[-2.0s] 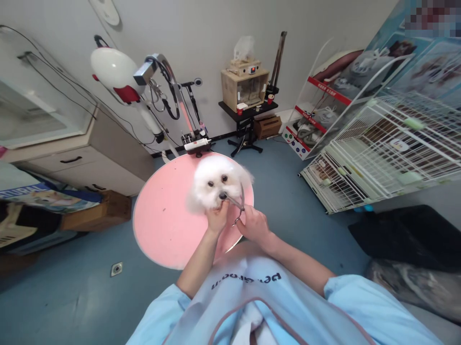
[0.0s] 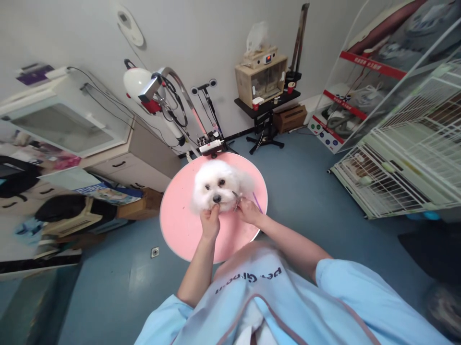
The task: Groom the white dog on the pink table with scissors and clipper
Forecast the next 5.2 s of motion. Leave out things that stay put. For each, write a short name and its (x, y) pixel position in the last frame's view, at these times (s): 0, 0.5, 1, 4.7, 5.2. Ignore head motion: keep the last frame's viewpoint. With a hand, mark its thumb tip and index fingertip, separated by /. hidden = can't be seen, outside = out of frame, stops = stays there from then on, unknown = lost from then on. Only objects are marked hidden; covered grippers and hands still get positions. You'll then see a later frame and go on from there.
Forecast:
curved metal grooming scissors: (238, 198) (232, 229) (227, 223) (247, 197) (245, 198)
left hand: (218, 203)/(219, 200) (225, 202)/(223, 197) (222, 203)/(222, 201) (224, 185)/(226, 184) unknown
right hand: (237, 207)/(234, 204) (225, 236)/(223, 234) (218, 224)/(220, 225) (243, 215)/(243, 206) (239, 213)/(240, 204)

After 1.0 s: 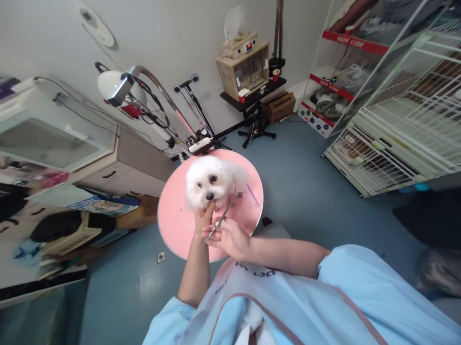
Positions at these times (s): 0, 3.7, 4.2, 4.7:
curved metal grooming scissors: (220, 221) (239, 193) (238, 194) (234, 186)
left hand: (214, 202)/(215, 199) (214, 183)/(217, 182) unknown
right hand: (209, 224)/(213, 224) (236, 210)/(235, 201) (233, 209)/(233, 200) (231, 204)/(232, 196)

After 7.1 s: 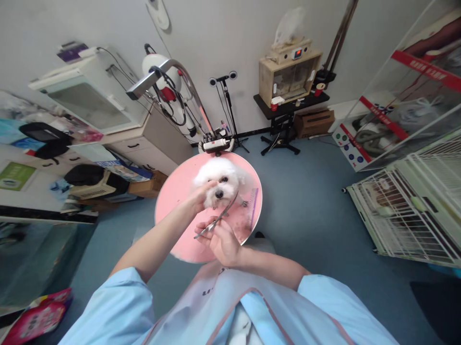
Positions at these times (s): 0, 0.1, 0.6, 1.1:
curved metal grooming scissors: (218, 218) (218, 215) (224, 215) (227, 209)
right hand: (207, 225)/(211, 222) (207, 225)/(212, 221) (210, 230)/(217, 220) (215, 228)/(221, 218)

